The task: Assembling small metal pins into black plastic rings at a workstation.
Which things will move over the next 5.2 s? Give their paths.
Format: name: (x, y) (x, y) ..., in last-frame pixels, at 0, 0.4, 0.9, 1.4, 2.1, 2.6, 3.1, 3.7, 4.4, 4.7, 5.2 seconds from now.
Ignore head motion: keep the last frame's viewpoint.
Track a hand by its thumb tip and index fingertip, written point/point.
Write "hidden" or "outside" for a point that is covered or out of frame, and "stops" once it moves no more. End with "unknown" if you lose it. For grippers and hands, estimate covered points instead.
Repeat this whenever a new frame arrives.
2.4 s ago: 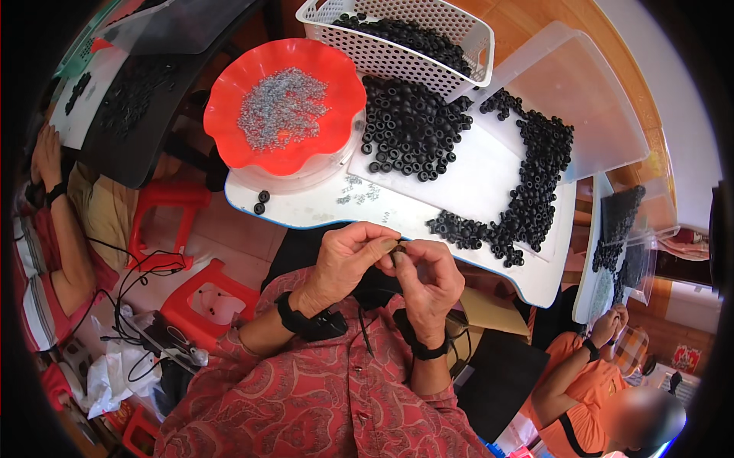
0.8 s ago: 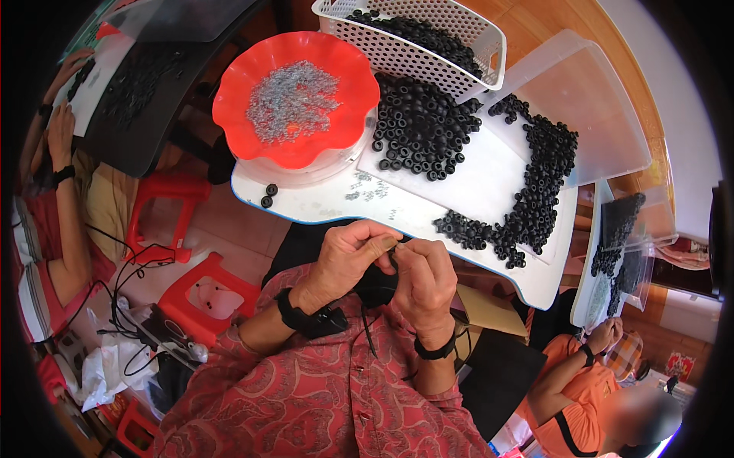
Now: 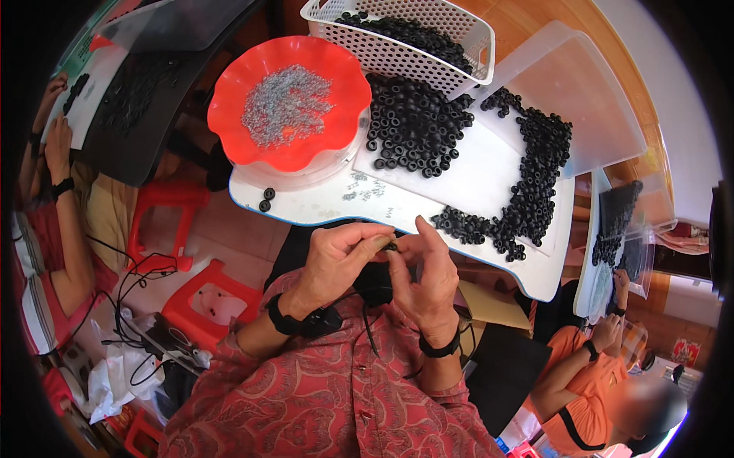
black plastic ring: (391, 246) (377, 243) (377, 242) (383, 246) (393, 252) (394, 253) (395, 253) (389, 249) stops
left hand: (379, 239)/(388, 229) (388, 252)/(390, 232) (385, 249)/(385, 233) (385, 244)/(393, 234) (382, 246)/(395, 240) (383, 244)/(395, 239) (384, 246)/(395, 237) (395, 258)/(395, 238) (377, 253)/(395, 237) (376, 253)/(394, 238) (375, 247)/(390, 236)
right hand: (397, 252)/(420, 218) (392, 255)/(419, 219) (388, 255)/(419, 216) (389, 255)/(399, 244) (390, 260)/(402, 250) (393, 259)/(401, 253) (394, 258)/(403, 253) (394, 256)/(400, 251) (357, 263)/(395, 220) (355, 255)/(379, 223) (355, 247)/(378, 221)

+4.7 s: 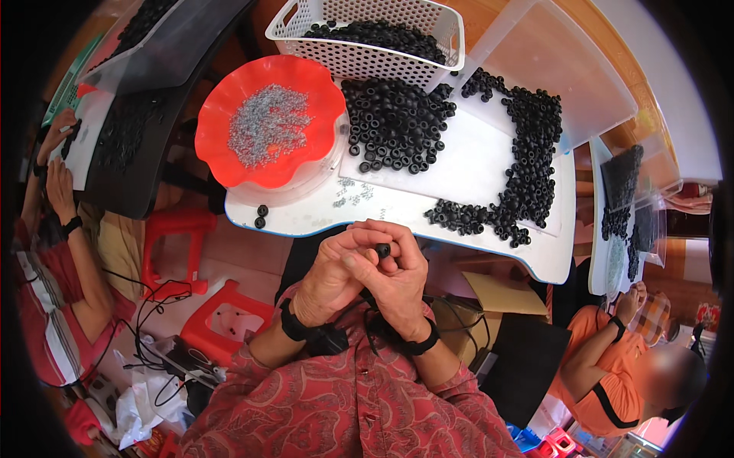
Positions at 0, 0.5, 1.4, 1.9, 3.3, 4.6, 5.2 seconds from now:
left hand: (369, 255)/(385, 238) (367, 249)/(382, 236) (372, 253)/(387, 237) (369, 249)/(383, 231) (409, 141)/(413, 137) (389, 219)/(380, 215) (412, 230)/(414, 229)
right hand: (347, 259)/(370, 224) (347, 251)/(367, 222) (349, 248)/(375, 225) (348, 244)/(371, 226) (409, 232)/(400, 220) (409, 238)/(406, 228) (419, 242)/(417, 232)

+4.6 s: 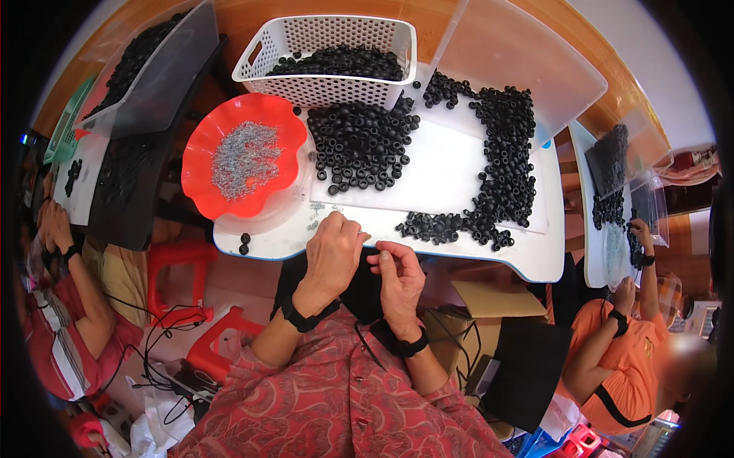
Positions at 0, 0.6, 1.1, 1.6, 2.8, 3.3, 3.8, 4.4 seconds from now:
black plastic ring: hidden hidden hidden hidden (384, 241) (384, 244) (376, 255) (357, 256)
small metal pin: hidden (387, 246) (419, 249) (422, 246) (397, 244) (391, 244) hidden hidden
left hand: (364, 237)/(355, 233) (384, 245)/(387, 244) (411, 238)/(411, 225) (411, 234)/(415, 221) (371, 232)/(384, 230) (371, 236)/(385, 233) (366, 249)/(378, 245) (349, 249)/(364, 248)
right hand: (385, 253)/(382, 243) (393, 256)/(391, 246) (426, 254)/(422, 251) (428, 252)/(425, 249) (401, 250)/(405, 244) (395, 250)/(400, 244) (380, 261)/(384, 254) (368, 255)/(370, 251)

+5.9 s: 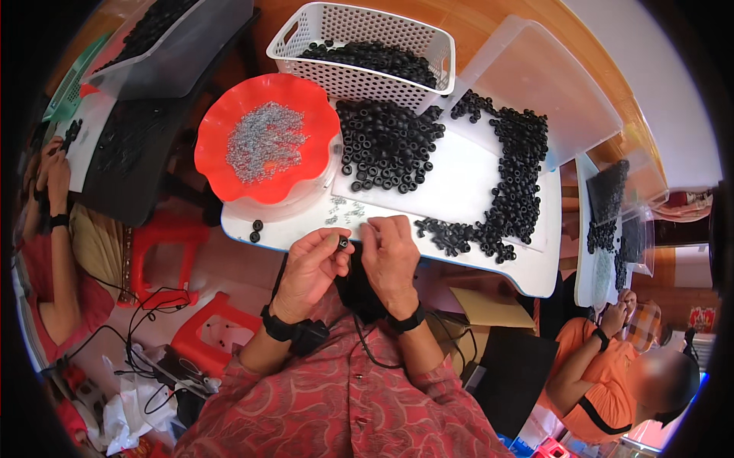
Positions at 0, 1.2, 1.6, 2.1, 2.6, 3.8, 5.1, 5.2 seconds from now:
black plastic ring: (343, 242) (387, 247) (391, 249) (389, 249) stops
left hand: (330, 236)/(346, 232) (378, 239)/(392, 236) (381, 242)/(395, 239) (379, 240)/(395, 239) (374, 233)/(390, 235) (377, 234)/(392, 234) (373, 241)/(383, 238) (372, 240)/(383, 238)
right hand: (368, 228)/(372, 225) (404, 252)/(411, 248) (404, 253)/(406, 246) stops

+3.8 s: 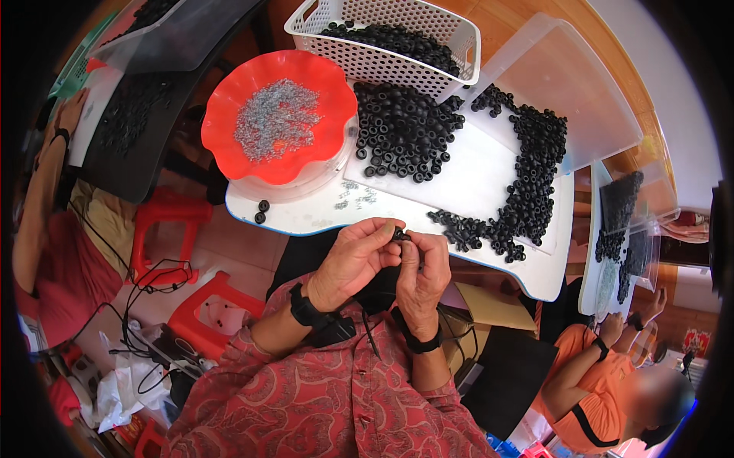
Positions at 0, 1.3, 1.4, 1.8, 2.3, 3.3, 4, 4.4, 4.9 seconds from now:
black plastic ring: (397, 235) (393, 237) (393, 237) (390, 241) (389, 244) (386, 257) (380, 250) (383, 247) (388, 251)
left hand: (386, 223)/(401, 224) (382, 230)/(392, 227) (382, 229)/(392, 228) (382, 234)/(390, 230) (381, 238)/(390, 234) (381, 244)/(388, 243) (374, 241)/(378, 225) (374, 237)/(379, 231) (386, 266)/(395, 228)

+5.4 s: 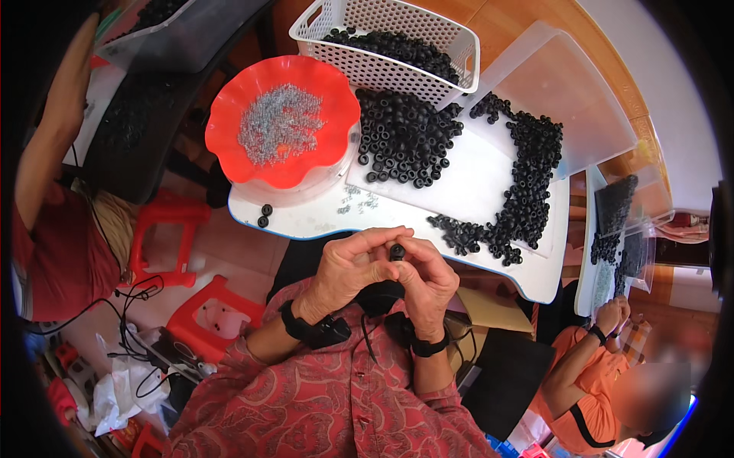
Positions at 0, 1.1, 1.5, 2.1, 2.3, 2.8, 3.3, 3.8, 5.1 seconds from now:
left hand: (399, 269)/(404, 230) (440, 50)/(442, 61) (410, 189)/(406, 182) (422, 223)/(425, 213) (423, 226)/(428, 213) (442, 237)/(452, 228) (440, 232)/(446, 224) (441, 234)/(449, 225) (430, 212)/(443, 215)
right hand: (393, 263)/(402, 242) (389, 263)/(390, 248) (382, 262)/(383, 250) (393, 263)/(396, 254) (393, 262)/(396, 253) (415, 261)/(417, 255) (425, 257)/(427, 250) (426, 256)/(427, 249) (429, 250)/(428, 244)

